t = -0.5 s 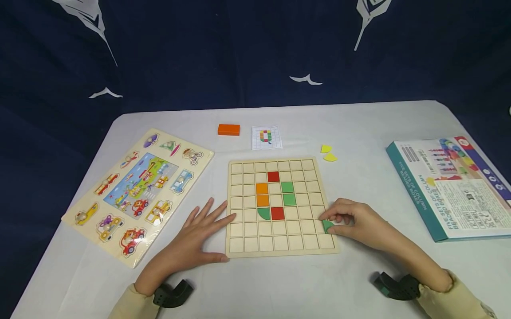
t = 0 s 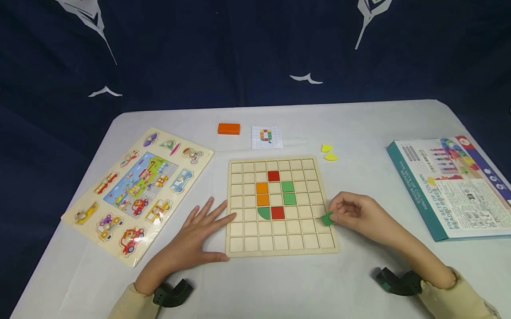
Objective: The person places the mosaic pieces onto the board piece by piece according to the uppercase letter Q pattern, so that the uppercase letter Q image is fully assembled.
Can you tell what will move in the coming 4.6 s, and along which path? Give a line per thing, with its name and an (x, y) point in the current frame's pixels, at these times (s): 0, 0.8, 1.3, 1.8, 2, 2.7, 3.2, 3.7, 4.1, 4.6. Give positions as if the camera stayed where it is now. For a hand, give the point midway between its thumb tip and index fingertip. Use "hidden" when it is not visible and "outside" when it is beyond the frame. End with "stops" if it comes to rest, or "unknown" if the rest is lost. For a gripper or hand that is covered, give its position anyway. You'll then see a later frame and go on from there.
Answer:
green quarter-circle mosaic piece: (327, 219) (293, 210) stops
yellow quarter-circle mosaic piece: (331, 157) (331, 157) (331, 157) (331, 157) (331, 157) (330, 156) (332, 156) (285, 156) (261, 172) (262, 178)
right hand: (334, 216) (303, 209) (301, 210) (322, 173) (336, 152) (336, 157) (339, 154) (291, 155) (269, 168) (269, 173)

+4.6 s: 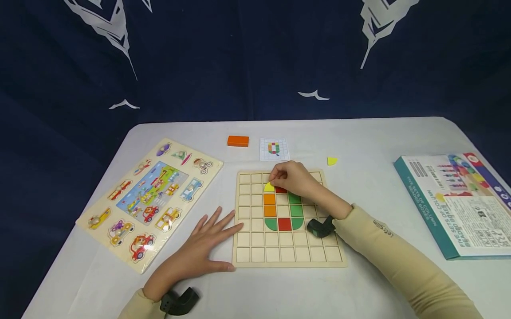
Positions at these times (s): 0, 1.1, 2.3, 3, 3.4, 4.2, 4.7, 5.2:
yellow quarter-circle mosaic piece: (332, 160) (331, 161) (318, 159) (293, 186) stops
blue semicircle mosaic piece: (392, 239) (392, 239) (392, 239) (392, 239) (392, 239) (392, 239) (382, 236) hidden
right hand: (276, 183) (339, 157) (321, 155) (298, 183) (304, 178) (403, 232) (385, 237) unknown

